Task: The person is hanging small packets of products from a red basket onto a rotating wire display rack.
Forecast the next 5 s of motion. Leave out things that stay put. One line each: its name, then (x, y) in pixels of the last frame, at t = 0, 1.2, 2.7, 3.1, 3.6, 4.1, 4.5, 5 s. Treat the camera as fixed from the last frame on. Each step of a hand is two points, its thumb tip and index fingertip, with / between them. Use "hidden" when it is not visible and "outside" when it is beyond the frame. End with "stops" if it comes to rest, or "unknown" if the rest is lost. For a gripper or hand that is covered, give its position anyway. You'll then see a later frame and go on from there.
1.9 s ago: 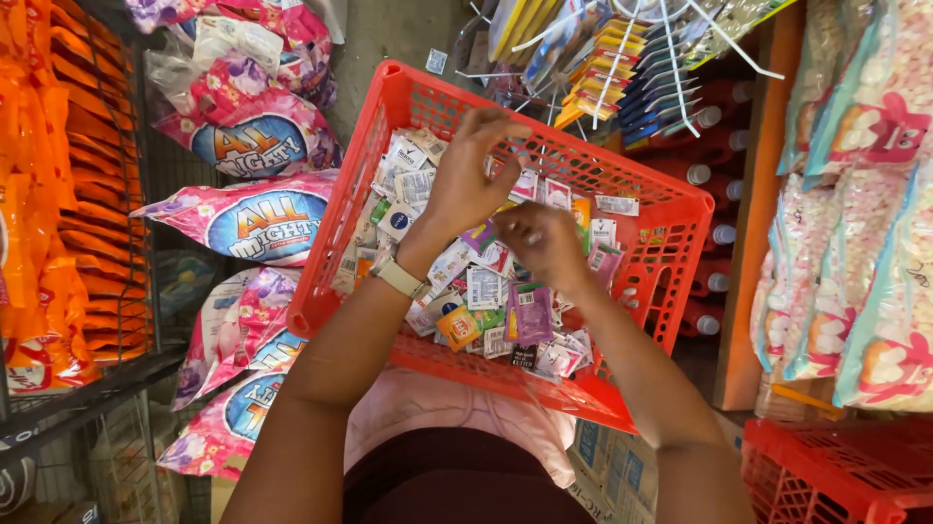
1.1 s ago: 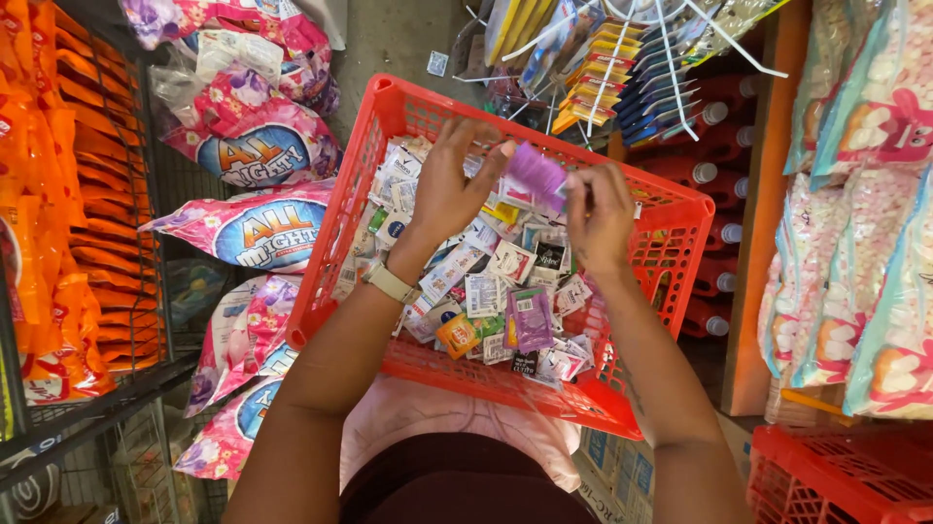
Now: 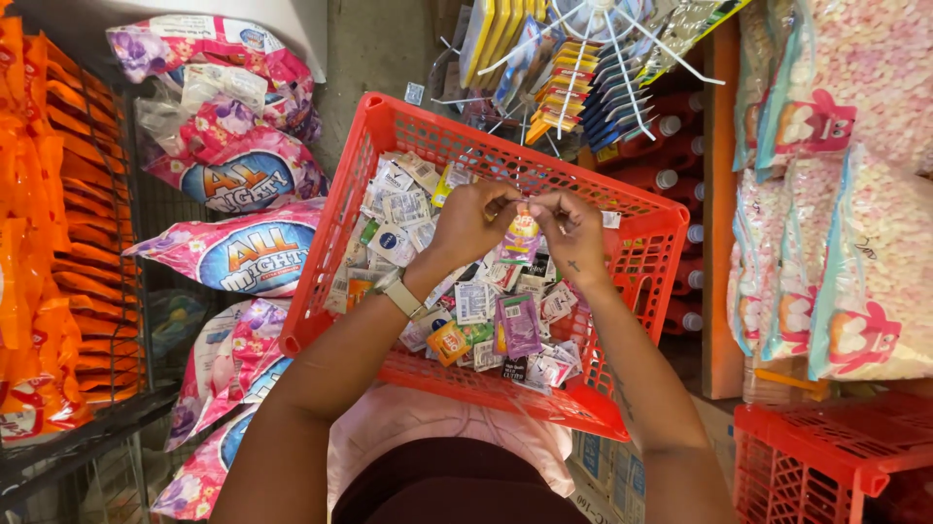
purple OFF! sachet: (522, 233) (522, 235) (513, 214) (518, 212) (544, 183) (689, 58) outside outside
left hand: (521, 210)/(519, 202) (531, 206)/(527, 200) (509, 184)/(506, 202) (510, 184)/(513, 193) (525, 214)/(521, 186) (614, 181)/(610, 78) (654, 157)/(678, 56) (656, 157)/(700, 66)
right hand: (531, 208)/(531, 207) (533, 215)/(527, 216) (519, 219)/(527, 226) (527, 212)/(540, 213) (560, 194)/(578, 187) (696, 91)/(742, 48) outside outside

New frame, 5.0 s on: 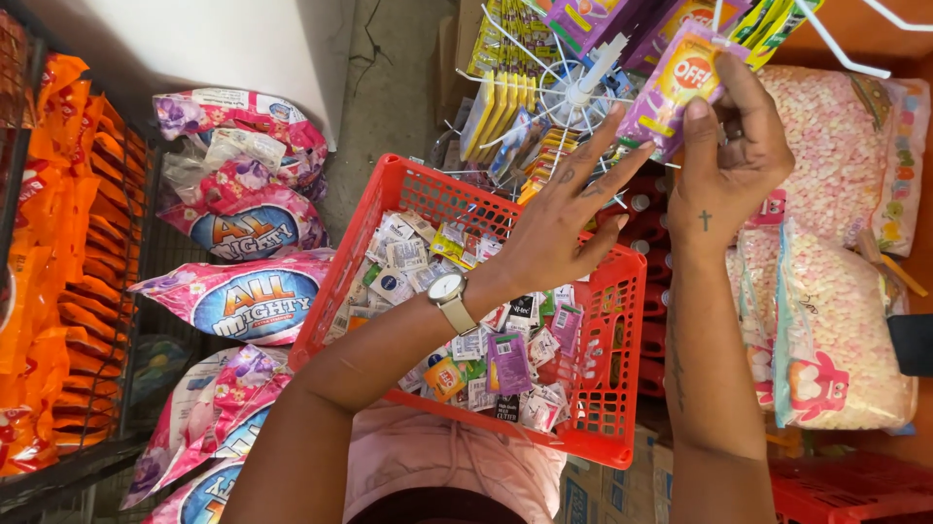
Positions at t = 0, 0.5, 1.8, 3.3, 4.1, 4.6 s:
purple OFF! sachet: (681, 87) (665, 69) stops
purple OFF! sachet: (509, 362) (509, 362) (504, 266) (502, 292) stops
left hand: (619, 218)/(644, 150) (584, 202)/(605, 128) (495, 269)/(494, 262) (497, 269)/(504, 264) (510, 266)/(494, 280) (508, 267)/(486, 278)
right hand: (699, 101)/(731, 59) (661, 126)/(695, 84) (518, 276)/(524, 281) (512, 278)/(506, 276) (517, 261)/(511, 272) (516, 266)/(508, 266)

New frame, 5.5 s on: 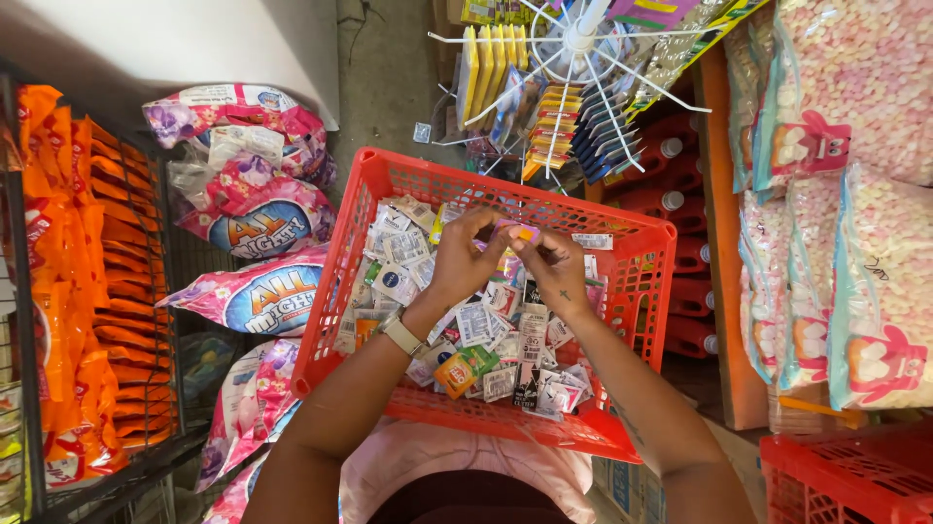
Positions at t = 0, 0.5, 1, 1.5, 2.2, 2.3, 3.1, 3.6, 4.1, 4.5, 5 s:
purple OFF! sachet: (518, 240) (517, 250) (556, 218) (644, 144) (699, 40) (698, 27) (641, 23) stops
purple OFF! sachet: hidden hidden hidden hidden (473, 256) (473, 256) (473, 256) (485, 251) (501, 228) (495, 236) (499, 247)
left hand: (513, 233)/(508, 226) (518, 235)/(516, 227) (520, 243)/(514, 202) (578, 234)/(566, 153) (624, 214)/(642, 119) (627, 203)/(653, 107) (489, 205)/(494, 186) (478, 217)/(479, 204) (491, 219)/(491, 208) (498, 226)/(492, 217) (494, 225)/(486, 224)
right hand: (520, 245)/(515, 240) (528, 241)/(522, 237) (569, 211)/(586, 189) (667, 126)/(710, 92) (720, 20)/outside (725, 10)/outside (521, 210)/(516, 202) (500, 267)/(492, 251) (503, 239)/(502, 229) (509, 228)/(503, 228) (504, 228)/(500, 230)

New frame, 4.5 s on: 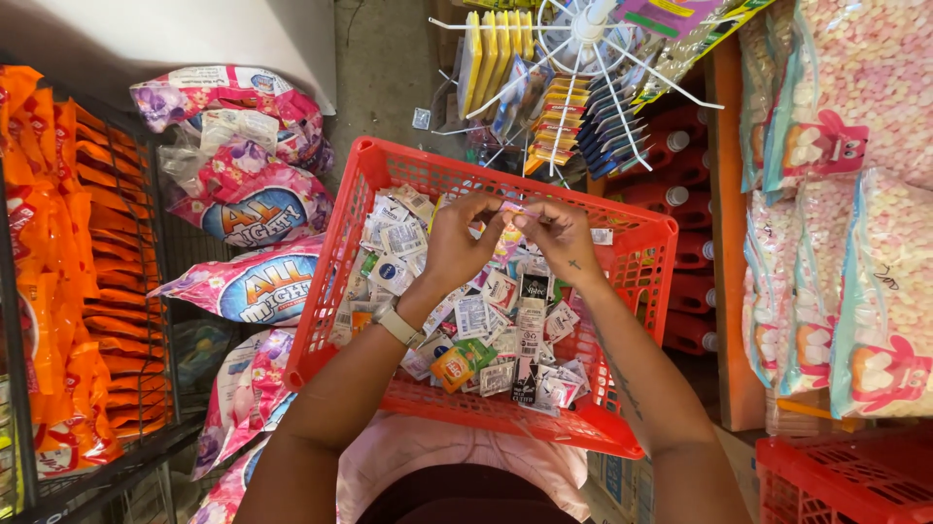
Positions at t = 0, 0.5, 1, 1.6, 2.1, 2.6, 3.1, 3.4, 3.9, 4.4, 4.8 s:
purple OFF! sachet: (507, 227) (510, 238) (509, 223) (510, 221) (511, 212) (619, 153) (760, 59) (739, 62) (724, 22) stops
left hand: (509, 217)/(502, 209) (505, 217)/(496, 215) (506, 215)/(496, 212) (506, 215)/(502, 209) (499, 204)/(499, 197) (516, 217)/(521, 200) (521, 219)/(528, 203) (521, 216)/(526, 200) (519, 209)/(526, 193) (516, 227)/(527, 204) (519, 222)/(532, 203)
right hand: (519, 220)/(513, 220) (514, 220)/(510, 222) (510, 226)/(515, 232) (499, 243)/(499, 234) (515, 226)/(517, 208) (623, 173)/(685, 123) (724, 95)/(842, 36) (722, 93)/(824, 32) (723, 89)/(792, 53) (596, 280)/(600, 272) (591, 298)/(593, 267)

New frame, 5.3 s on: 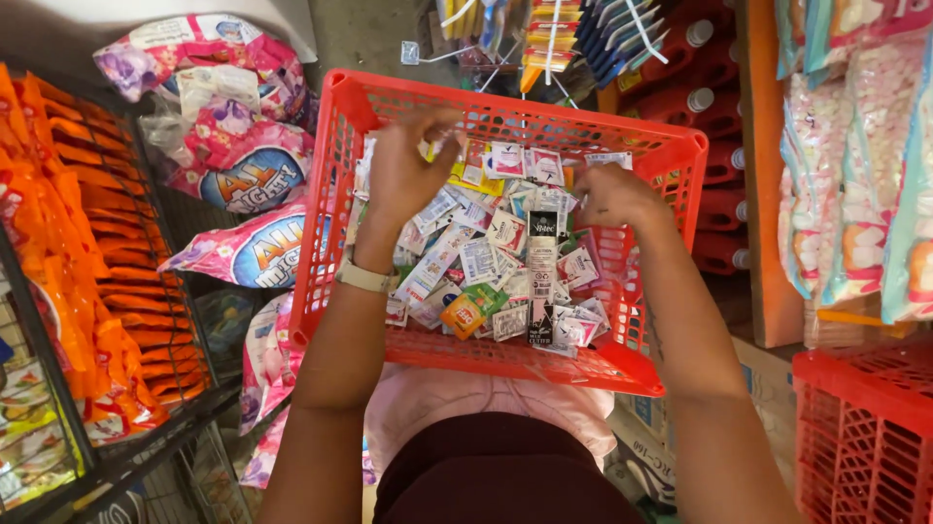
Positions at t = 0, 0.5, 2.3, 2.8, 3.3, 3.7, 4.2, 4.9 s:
pink and orange OFF! sachet: hidden hidden hidden (497, 197) (507, 178) outside outside outside
left hand: (463, 146)/(464, 121) (434, 132)/(427, 109) (504, 162)/(516, 145) (495, 168)/(496, 155) (496, 176)/(489, 171) outside outside outside
right hand: (589, 217)/(587, 203) (589, 252)/(591, 239) unknown

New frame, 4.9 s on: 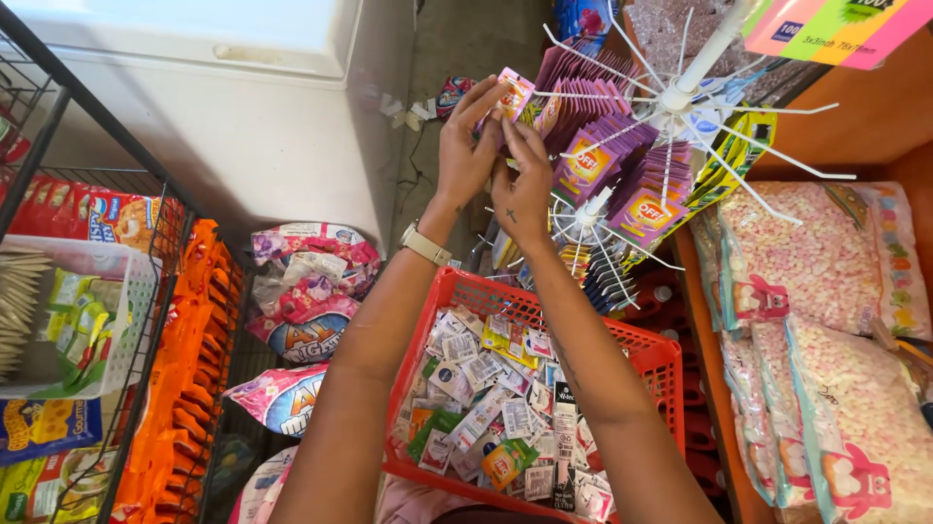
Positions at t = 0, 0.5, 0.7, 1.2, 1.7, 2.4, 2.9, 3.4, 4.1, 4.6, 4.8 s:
pink and orange OFF! sachet: (509, 98) (537, 112) (541, 116) (521, 198) (505, 239) (556, 389) (573, 400) hidden hidden hidden hidden
long black and white cuticle tool pack: (564, 442) (564, 442) (564, 442) (564, 442) (564, 442) (564, 442) (523, 479) (546, 437) (537, 422) (560, 410) (566, 408)
left hand: (496, 116)/(505, 85) (511, 130)/(531, 98) (525, 138)/(540, 107) (511, 186)/(516, 182) (489, 220)/(495, 208) (490, 356)/(497, 349) (488, 400)/(495, 392) (511, 414)/(515, 402) (516, 395)/(535, 463) (532, 440)/(554, 446) (535, 451)/(557, 446)
right hand: (504, 160)/(504, 113) (513, 173)/(520, 123) (517, 178)/(531, 134) (533, 237)/(526, 215) (523, 275)/(514, 256) (579, 389)/(569, 383) (531, 434)/(532, 416) (567, 394)/(558, 391) (570, 391)/(565, 377) (605, 378)/(598, 383) (608, 378)/(602, 387)

